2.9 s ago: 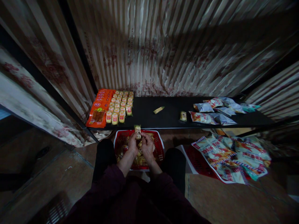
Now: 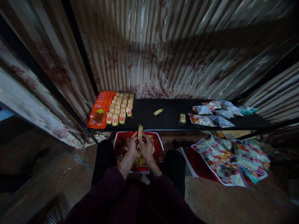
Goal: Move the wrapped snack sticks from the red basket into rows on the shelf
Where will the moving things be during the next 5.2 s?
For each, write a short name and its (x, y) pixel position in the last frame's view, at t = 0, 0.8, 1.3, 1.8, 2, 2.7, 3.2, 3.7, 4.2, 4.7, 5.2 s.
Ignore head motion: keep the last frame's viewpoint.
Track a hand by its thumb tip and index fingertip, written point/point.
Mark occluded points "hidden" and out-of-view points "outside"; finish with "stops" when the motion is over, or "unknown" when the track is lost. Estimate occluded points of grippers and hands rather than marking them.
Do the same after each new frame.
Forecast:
gold-wrapped snack with red label: (140, 131) (140, 131) (135, 124) (132, 118) (132, 116) (130, 115) (129, 114) stops
left hand: (139, 138)/(138, 132) (138, 138)/(138, 132) (133, 132)/(134, 125) (130, 126)/(131, 119) (129, 124)/(131, 118) (130, 123)/(130, 117) (131, 121)/(131, 116) (131, 120)/(131, 116) (132, 121)/(131, 116) (131, 121)/(131, 113) (131, 120)/(130, 113)
right hand: (140, 138)/(141, 134) (141, 136)/(141, 133) (137, 129)/(137, 126) (134, 122)/(134, 119) (133, 121)/(133, 118) (132, 119)/(132, 116) (133, 120)/(132, 116) (133, 120)/(132, 116) (134, 115)/(134, 112) (136, 108)/(135, 108) (135, 106)/(135, 106)

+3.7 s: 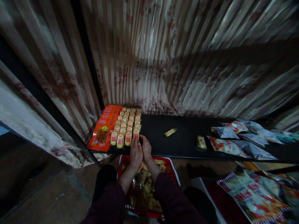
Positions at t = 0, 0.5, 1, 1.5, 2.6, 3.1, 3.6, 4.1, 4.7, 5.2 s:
left hand: (139, 143)/(138, 137) (139, 145)/(139, 138) (138, 144)/(138, 134) (138, 143)/(138, 133) (138, 142)/(138, 132) (137, 147)/(140, 138) (142, 162)/(142, 151) (142, 167)/(143, 154) (136, 189)/(138, 176) (140, 186)/(142, 175)
right hand: (141, 142)/(139, 136) (142, 136)/(141, 132) (144, 129)/(142, 126) (144, 126)/(142, 124) (143, 124)/(142, 123) (142, 135)/(141, 132) (141, 149)/(139, 143) (143, 160)/(138, 153) (143, 181)/(140, 178) (146, 184)/(143, 175)

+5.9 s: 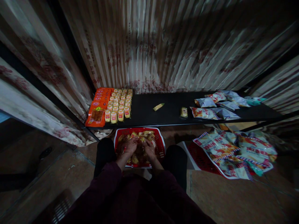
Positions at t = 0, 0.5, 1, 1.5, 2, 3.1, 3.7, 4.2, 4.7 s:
gold-wrapped snack with red label: (141, 141) (140, 141) (140, 143) (141, 137) (142, 135) (142, 132) (142, 132) (140, 132) (139, 134)
right hand: (144, 141)/(144, 140) (144, 141)/(144, 143) (145, 137)/(144, 139) (144, 139)/(143, 137) (145, 139)/(143, 136) (145, 137)/(144, 134) (144, 138)/(143, 135) (142, 138)/(142, 135) (141, 138)/(141, 136)

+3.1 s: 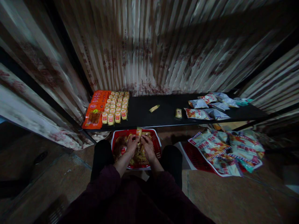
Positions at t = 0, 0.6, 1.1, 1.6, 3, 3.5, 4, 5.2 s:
right hand: (141, 138)/(141, 135) (140, 138)/(140, 136) (138, 138)/(138, 136) (138, 139)/(137, 137) (137, 144)/(134, 141) (137, 145)/(135, 140) (137, 143)/(136, 141) (142, 144)/(141, 141)

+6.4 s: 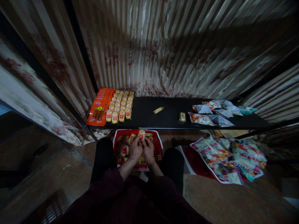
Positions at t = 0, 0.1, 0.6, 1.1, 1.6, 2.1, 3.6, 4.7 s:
gold-wrapped snack with red label: (142, 135) (141, 134) (137, 131) (134, 127) (132, 122) (130, 116) stops
left hand: (140, 143)/(143, 137) (139, 143)/(143, 136) (136, 141)/(137, 133) (131, 137)/(133, 129) (129, 130)/(131, 122) (127, 124)/(128, 118) stops
right hand: (143, 140)/(142, 137) (142, 139)/(142, 137) (139, 137)/(138, 135) (136, 133)/(135, 130) (133, 126)/(133, 124) (131, 121)/(131, 119) stops

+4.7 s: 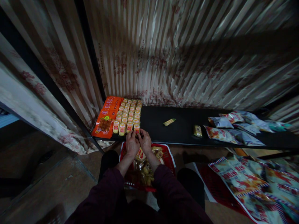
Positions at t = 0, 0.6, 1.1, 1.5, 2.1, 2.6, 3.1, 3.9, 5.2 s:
left hand: (135, 139)/(137, 131) (135, 143)/(137, 135) (136, 142)/(137, 135) (135, 140)/(136, 133) (135, 140)/(136, 133) (135, 141)/(136, 133) (137, 149)/(137, 142) (144, 174)/(145, 171) (146, 168)/(146, 162)
right hand: (139, 134)/(139, 130) (139, 137)/(140, 133) (139, 137)/(140, 130) (138, 134)/(140, 127) (138, 133)/(139, 127) (139, 134)/(141, 128) (140, 142)/(140, 135) (148, 170)/(144, 168) (154, 171)/(151, 163)

